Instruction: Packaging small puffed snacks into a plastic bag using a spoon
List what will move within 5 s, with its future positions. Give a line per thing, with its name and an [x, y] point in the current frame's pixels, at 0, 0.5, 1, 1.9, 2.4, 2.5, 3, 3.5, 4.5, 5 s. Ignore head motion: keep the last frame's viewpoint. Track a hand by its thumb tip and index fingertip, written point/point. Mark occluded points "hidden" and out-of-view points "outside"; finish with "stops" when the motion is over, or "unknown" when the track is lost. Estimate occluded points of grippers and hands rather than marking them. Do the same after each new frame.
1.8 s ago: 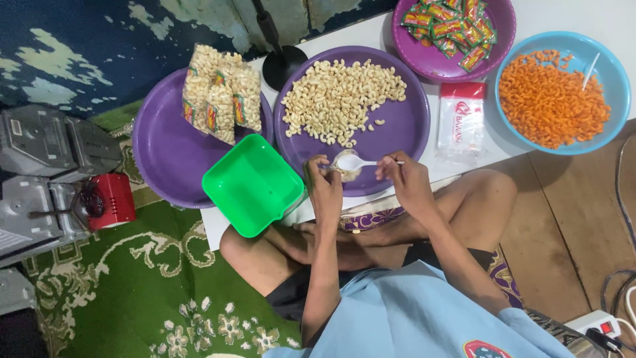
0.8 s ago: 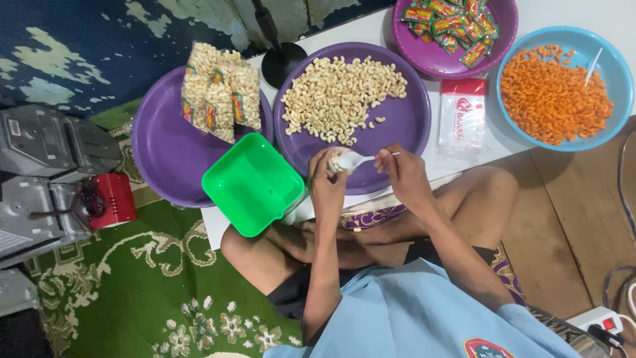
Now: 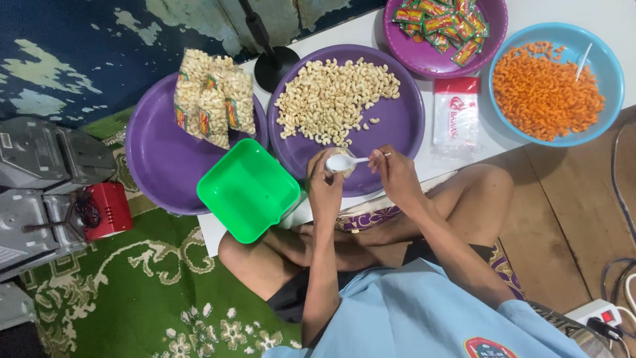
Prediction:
white plastic spoon: [354, 161] [360, 159] [365, 156] [404, 132] [365, 108] [368, 111] [383, 118] [384, 132] [357, 169] [357, 162]
right hand: [375, 153]/[372, 160] [366, 159]/[359, 161] [371, 154]/[364, 155] [412, 121]/[413, 127] [363, 107]/[361, 105] [375, 108]/[372, 108] [392, 116]/[387, 116] [409, 121]/[394, 128] [371, 168]/[365, 168] [371, 158]/[363, 162]

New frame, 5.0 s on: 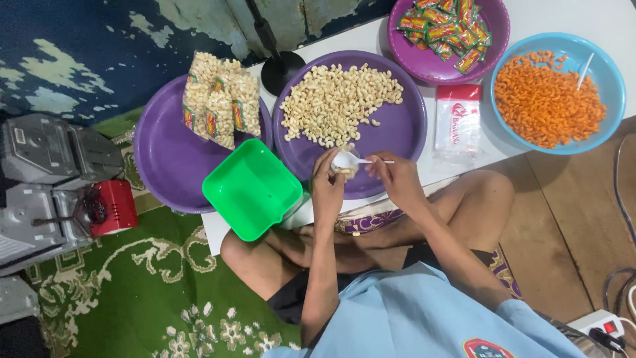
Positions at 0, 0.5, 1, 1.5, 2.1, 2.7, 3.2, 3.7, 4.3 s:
white plastic spoon: [360, 161] [360, 164] [368, 158] [365, 165] [370, 165] [374, 157] [381, 114] [375, 122] [389, 126]
right hand: [373, 158]/[366, 161] [376, 157]/[367, 163] [387, 154]/[375, 160] [382, 162]/[373, 162] [384, 161]/[376, 163] [400, 152]/[384, 157] [392, 110]/[388, 118] [391, 121]/[383, 121] [408, 125]/[401, 126]

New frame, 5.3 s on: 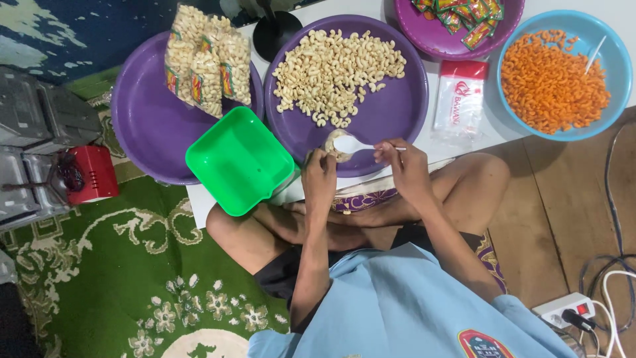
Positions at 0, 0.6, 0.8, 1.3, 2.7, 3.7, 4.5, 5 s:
white plastic spoon: [365, 146] [364, 142] [359, 142] [364, 138] [387, 86] [364, 129] [353, 141] [360, 136]
left hand: [329, 154]/[328, 161] [325, 151]/[325, 139] [325, 149]/[329, 142] [326, 151]/[331, 146] [320, 147]/[319, 149] [328, 152]/[326, 131] stops
right hand: [386, 142]/[376, 147] [382, 138]/[374, 144] [377, 138]/[371, 145] [383, 131]/[372, 138] [403, 89]/[393, 86] [391, 129]/[379, 130] [372, 130]/[363, 139] [385, 125]/[370, 134]

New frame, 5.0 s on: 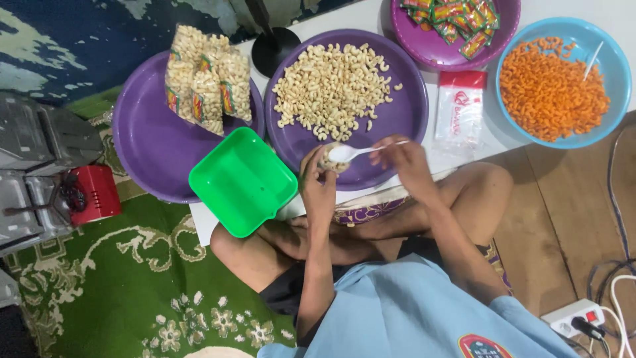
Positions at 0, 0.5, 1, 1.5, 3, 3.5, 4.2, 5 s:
white plastic spoon: [363, 151] [367, 115] [379, 108] [384, 110] [366, 149] [359, 159] [358, 152] [351, 158]
right hand: [387, 140]/[373, 149] [383, 104]/[374, 110] [399, 106]/[388, 107] [405, 109]/[394, 110] [386, 152]/[375, 152] [375, 150]/[367, 158] [374, 146]/[364, 152] [368, 155]/[360, 159]

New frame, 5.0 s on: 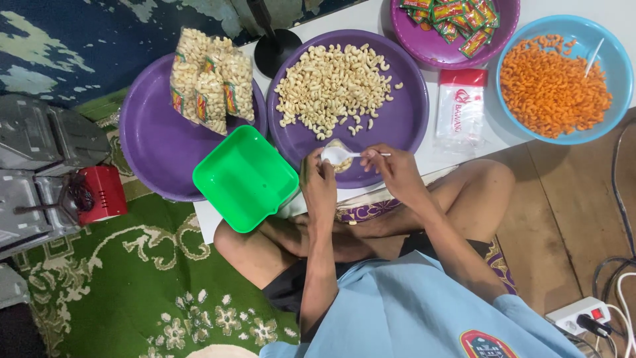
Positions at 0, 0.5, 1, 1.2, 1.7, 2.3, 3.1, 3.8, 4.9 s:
white plastic spoon: [352, 155] [372, 147] [387, 101] [373, 101] [387, 107] [366, 143] [357, 154] [406, 126] [388, 106]
right hand: [369, 152]/[361, 156] [403, 138]/[383, 146] [401, 94]/[391, 100] [385, 97]/[375, 96] [405, 107]/[394, 107] [387, 142]/[376, 142] [376, 156]/[365, 154] [423, 113]/[412, 125] [408, 107]/[397, 106]

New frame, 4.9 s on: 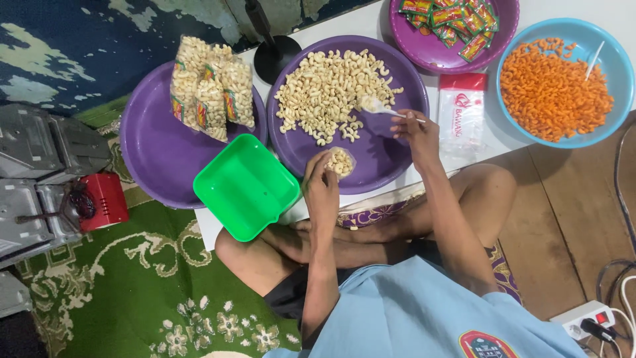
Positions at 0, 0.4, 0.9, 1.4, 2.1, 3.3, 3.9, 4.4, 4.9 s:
white plastic spoon: [390, 111] [386, 118] [383, 127] [369, 161] [358, 168] [384, 115] [385, 139] [388, 144] [389, 147]
small clear plastic bag of puffed snacks: [339, 162] [341, 162] [339, 162] [338, 164] [338, 168] [342, 164] [343, 174] stops
left hand: [328, 171]/[333, 156] [333, 174]/[331, 151] [332, 175]/[327, 150] [335, 178]/[328, 151] [333, 180]/[330, 153] [339, 182]/[332, 151] [336, 187]/[331, 159] [334, 185]/[326, 160] [329, 184]/[333, 162]
right hand: [410, 112]/[399, 112] [406, 118]/[396, 118] [411, 124]/[397, 127] [388, 164]/[376, 163] [376, 162]/[368, 169] [404, 117]/[393, 115] [406, 140]/[394, 138] [410, 145]/[397, 142] [413, 147]/[400, 145]

